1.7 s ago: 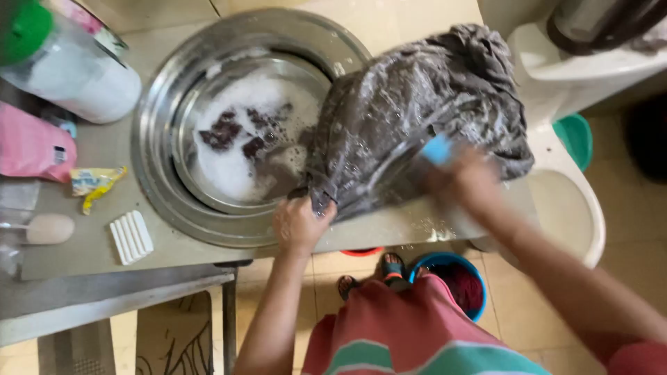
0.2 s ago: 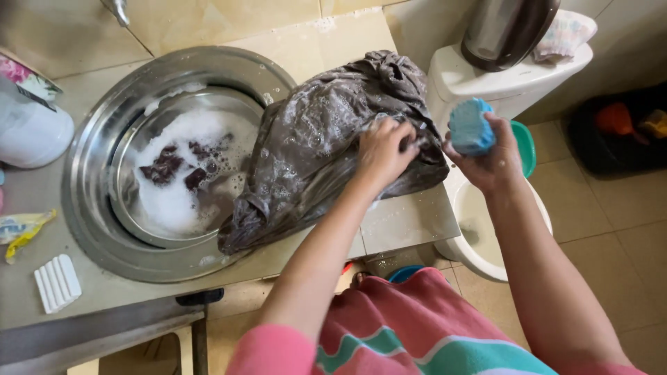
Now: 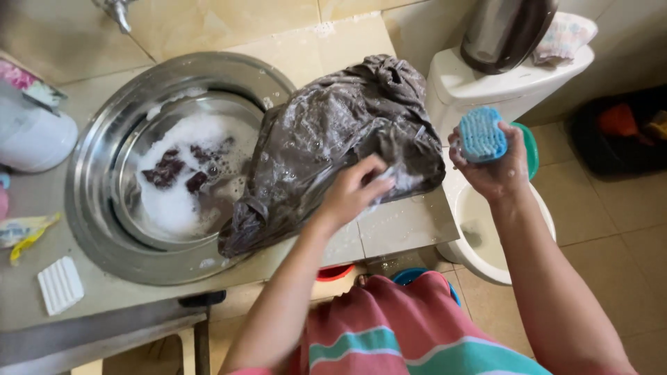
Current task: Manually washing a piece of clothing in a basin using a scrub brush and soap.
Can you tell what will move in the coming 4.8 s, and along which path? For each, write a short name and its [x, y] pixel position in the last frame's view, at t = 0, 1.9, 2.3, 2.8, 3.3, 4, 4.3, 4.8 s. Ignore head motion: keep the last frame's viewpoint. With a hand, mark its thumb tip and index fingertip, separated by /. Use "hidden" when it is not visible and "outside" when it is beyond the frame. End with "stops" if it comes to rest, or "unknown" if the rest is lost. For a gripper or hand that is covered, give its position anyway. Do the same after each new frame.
dark gray garment: [333, 146] [308, 92] [327, 162] [324, 156] [326, 145] [324, 161] [331, 150] [336, 143]
blue scrub brush: [482, 134] [523, 24] [471, 191] [404, 164] [355, 143] [336, 111] [368, 153] [468, 127]
left hand: [393, 181]/[386, 180] [184, 60]/[179, 44] [292, 248]/[273, 248] [276, 261]/[269, 250] [274, 253]/[279, 256] [286, 247]/[273, 249] [274, 242]/[274, 242] [339, 196]/[348, 198]
right hand: [502, 123]/[470, 118] [517, 87]/[490, 85] [461, 184]/[478, 170] [395, 187]/[389, 171] [369, 161]/[364, 147] [330, 152]/[318, 136] [372, 156]/[366, 141] [482, 110]/[475, 100]

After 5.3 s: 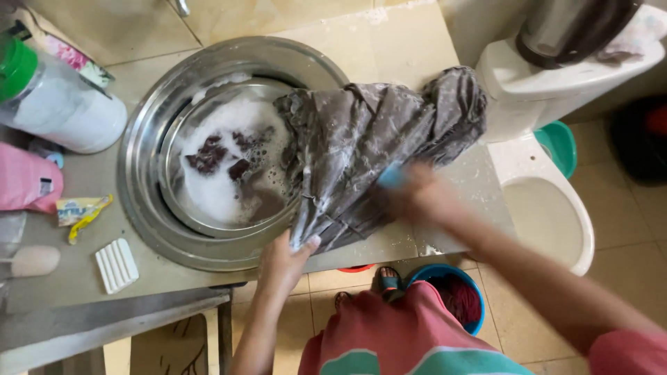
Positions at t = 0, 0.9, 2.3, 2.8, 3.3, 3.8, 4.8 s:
dark gray garment: [370, 146] [376, 147] [393, 150] [383, 170] [379, 161] [381, 156] [350, 140]
blue scrub brush: [392, 178] [522, 90] [347, 210] [387, 145] [386, 108] [475, 102] [439, 106]
left hand: [321, 239]/[309, 243] [313, 213]/[318, 208] [317, 239]/[306, 244] [316, 236]/[304, 245] [313, 232]/[302, 241] [317, 221]/[311, 229] [338, 173]/[344, 169]
right hand: [403, 193]/[392, 177] [488, 112]/[503, 104] [379, 217]/[373, 203] [391, 179]/[392, 173] [378, 138]/[373, 117] [459, 125]/[460, 111] [425, 132]/[419, 121]

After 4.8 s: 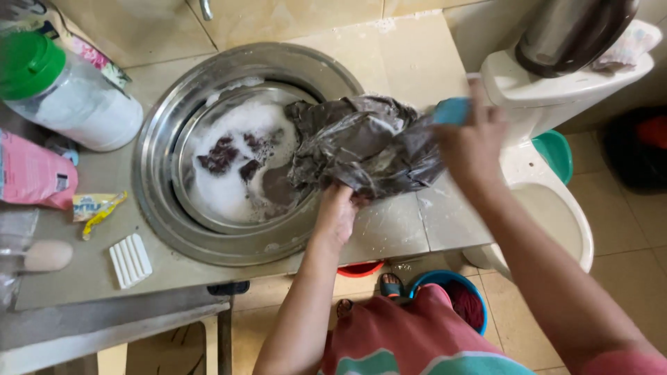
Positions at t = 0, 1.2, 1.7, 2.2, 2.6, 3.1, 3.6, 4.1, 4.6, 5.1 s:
dark gray garment: [365, 146] [367, 143] [362, 142] [358, 108] [384, 127] [384, 156] [378, 159] [389, 158] [383, 164] [375, 165]
blue scrub brush: [451, 114] [456, 86] [437, 137] [538, 33] [531, 52] [359, 209] [357, 205] [525, 115] [535, 141] [482, 126]
left hand: [352, 177]/[358, 174] [386, 146]/[395, 141] [392, 140]/[397, 135] [289, 104]/[296, 98] [294, 138]/[310, 133] [350, 224]/[342, 229] [345, 233]/[350, 232] [363, 201]/[352, 210] [380, 222]/[371, 227] [364, 230]/[347, 233]
right hand: [437, 138]/[432, 127] [439, 120]/[434, 108] [432, 131]/[428, 144] [525, 21]/[540, 11] [518, 61]/[540, 45] [380, 222]/[366, 198] [382, 214]/[380, 197] [494, 125]/[500, 109] [499, 162]/[508, 147] [459, 152]/[459, 136]

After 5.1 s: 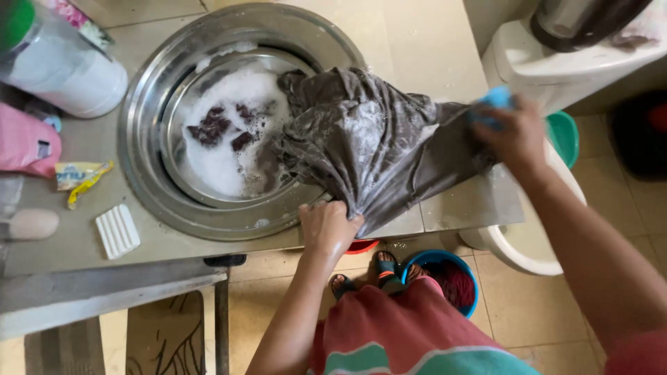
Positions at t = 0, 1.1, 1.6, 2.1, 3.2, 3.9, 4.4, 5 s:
dark gray garment: [375, 146] [379, 148] [368, 78] [234, 75] [218, 54] [381, 117] [382, 124] [374, 122]
blue scrub brush: [492, 105] [495, 79] [459, 58] hidden outside [552, 46] [361, 192] [366, 164]
left hand: [361, 215]/[344, 218] [357, 223]/[338, 225] [320, 117]/[328, 80] [236, 141]/[213, 151] outside [358, 159]/[360, 162] [351, 211]/[341, 208] [341, 216]/[334, 212]
right hand: [466, 134]/[467, 115] [470, 97]/[477, 78] [460, 24]/[446, 28] unknown

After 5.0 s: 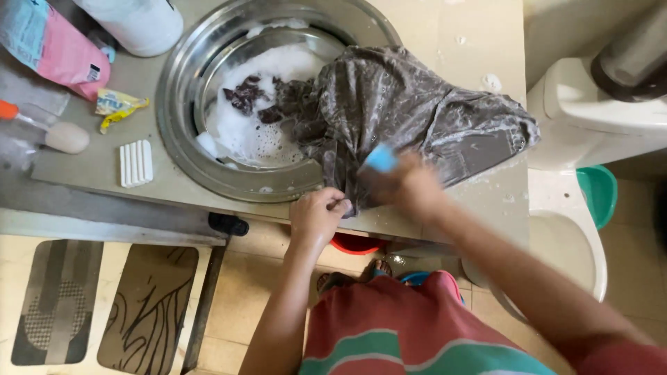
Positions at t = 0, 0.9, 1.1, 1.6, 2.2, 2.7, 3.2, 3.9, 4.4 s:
dark gray garment: [396, 120] [403, 128] [396, 134] [391, 142] [384, 133] [381, 135] [384, 144] [375, 140] [375, 145]
blue scrub brush: [379, 160] [564, 123] [506, 129] [509, 116] [413, 147] [413, 150] [426, 127] [409, 156] [428, 135]
left hand: [345, 201]/[339, 197] [401, 151]/[401, 168] [393, 187]/[367, 194] [381, 201]/[364, 199] [376, 210]/[361, 206] [377, 208]/[362, 203] [375, 211]/[361, 204] [388, 192]/[380, 199] [383, 200]/[364, 197]
right hand: [391, 184]/[394, 164] [537, 136]/[551, 127] [480, 158]/[480, 138] [483, 149]/[489, 130] [416, 165]/[414, 149] [413, 162]/[412, 143] [419, 148]/[416, 127] [408, 172]/[406, 156] [417, 158]/[415, 141]

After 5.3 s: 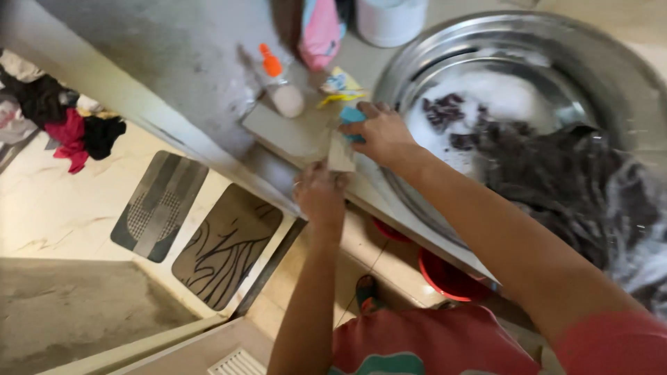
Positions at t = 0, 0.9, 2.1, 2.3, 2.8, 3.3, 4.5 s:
dark gray garment: [573, 198] [573, 198] [605, 267] [603, 273] [605, 276] outside outside
blue scrub brush: [352, 122] [513, 172] outside outside outside outside outside
left hand: [347, 177]/[322, 161] [448, 184]/[433, 170] [571, 302]/[530, 278] [550, 298]/[536, 287] [551, 302]/[544, 289] outside outside
right hand: [354, 154]/[340, 134] [538, 157]/[506, 142] outside outside outside outside outside

